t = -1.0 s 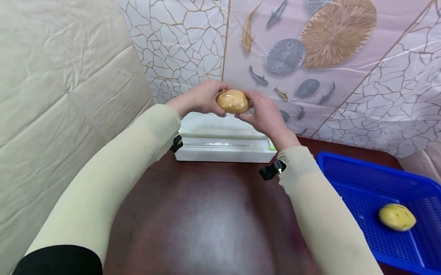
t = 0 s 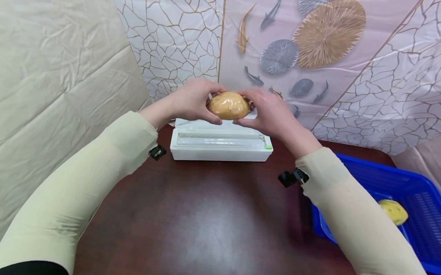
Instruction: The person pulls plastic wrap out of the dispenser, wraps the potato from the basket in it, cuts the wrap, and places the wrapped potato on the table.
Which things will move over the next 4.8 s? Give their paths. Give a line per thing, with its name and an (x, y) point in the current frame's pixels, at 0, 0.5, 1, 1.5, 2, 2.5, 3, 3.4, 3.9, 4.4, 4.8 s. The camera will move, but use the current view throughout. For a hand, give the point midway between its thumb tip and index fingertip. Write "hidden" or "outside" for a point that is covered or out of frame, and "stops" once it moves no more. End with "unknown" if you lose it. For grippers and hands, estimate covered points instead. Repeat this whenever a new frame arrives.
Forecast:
tan potato: (229, 105) (229, 154) (226, 180) (223, 180) (224, 178) stops
clear plastic wrap sheet: (227, 116) (230, 151) (226, 169) stops
left hand: (229, 111) (229, 156) (226, 180) (223, 181) (225, 181) (224, 176) stops
right hand: (241, 109) (240, 156) (235, 180) (231, 181) (230, 178) (242, 169) (237, 175) (242, 169) (236, 169) (232, 175) (236, 168)

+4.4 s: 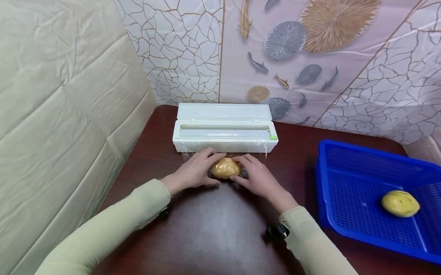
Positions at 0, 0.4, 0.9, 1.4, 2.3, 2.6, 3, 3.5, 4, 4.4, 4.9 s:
clear plastic wrap sheet: (226, 158) (226, 160) (228, 165) (235, 166) stops
green slide cutter: (274, 137) (274, 137) (274, 137) (274, 137) (274, 137) (274, 137) (275, 138) (273, 138) (248, 138) (228, 138) (199, 138)
left hand: (228, 168) (228, 168) (228, 168) (238, 154) (274, 135) (275, 138) (276, 136) (274, 138) (261, 134) (230, 134) (202, 134)
right hand: (236, 168) (240, 161) (256, 148) (270, 136) stops

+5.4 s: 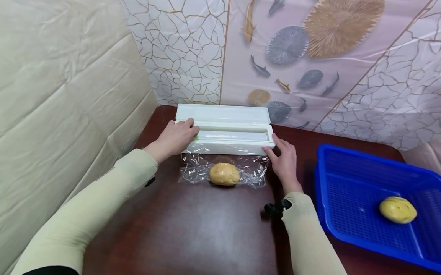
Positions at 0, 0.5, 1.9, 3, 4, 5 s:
green slide cutter: (196, 137) (193, 138) (176, 138) hidden (174, 137) (174, 137)
left hand: (199, 136) (196, 136) (186, 139) (182, 149) (180, 170) (187, 175)
right hand: (272, 141) (268, 139) (267, 139) (266, 155) (267, 179) (265, 181)

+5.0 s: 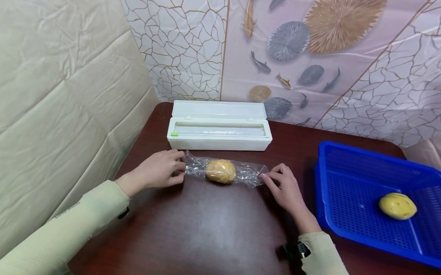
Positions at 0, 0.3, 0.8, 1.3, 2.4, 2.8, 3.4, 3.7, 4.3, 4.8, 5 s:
tan potato: (220, 170) (220, 170) (221, 171) (221, 170) (224, 176) (232, 181) (238, 181) (239, 180) (243, 180) stops
clear plastic wrap sheet: (222, 170) (223, 170) (225, 170) (222, 170) (223, 178) (229, 185) (236, 185) (237, 185) (241, 185) (239, 189) (239, 190)
left hand: (188, 172) (208, 165) (224, 168) (224, 166) (228, 170) (234, 177) (239, 184) (241, 186) (244, 189) stops
right hand: (265, 178) (262, 176) (246, 169) (236, 170) (253, 171) (260, 163) (257, 155) (255, 151) (255, 153) (249, 162) (249, 166)

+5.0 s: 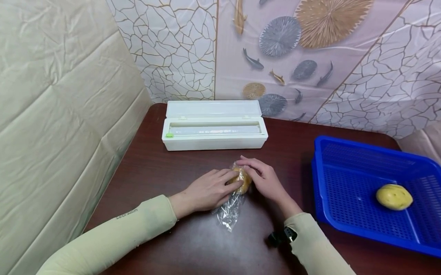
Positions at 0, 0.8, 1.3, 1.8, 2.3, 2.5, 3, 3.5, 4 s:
tan potato: (240, 180) (242, 180) (241, 180) (241, 181) (241, 179) (244, 179) (244, 187) (239, 187) (240, 188)
clear plastic wrap sheet: (236, 189) (237, 189) (236, 191) (235, 191) (235, 189) (242, 180) (240, 178) (241, 178) (243, 178)
right hand: (245, 164) (248, 159) (246, 166) (247, 168) (249, 171) (255, 166) (263, 175) (259, 178) (262, 167)

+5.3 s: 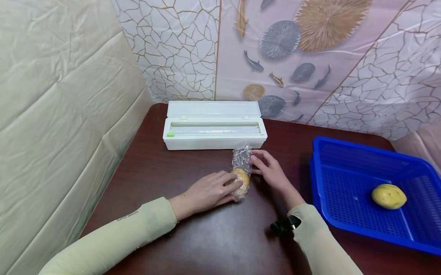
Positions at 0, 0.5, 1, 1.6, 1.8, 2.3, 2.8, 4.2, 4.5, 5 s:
clear plastic wrap sheet: (240, 174) (241, 175) (241, 177) (240, 182) (239, 183) (237, 183) (236, 183) (235, 181) stops
left hand: (244, 190) (245, 190) (245, 189) (243, 187) (241, 187) (237, 184) (237, 182) (235, 179) (233, 176) (235, 174)
right hand: (256, 154) (251, 151) (251, 154) (246, 165) (246, 168) (242, 178) (240, 183) (242, 175) stops

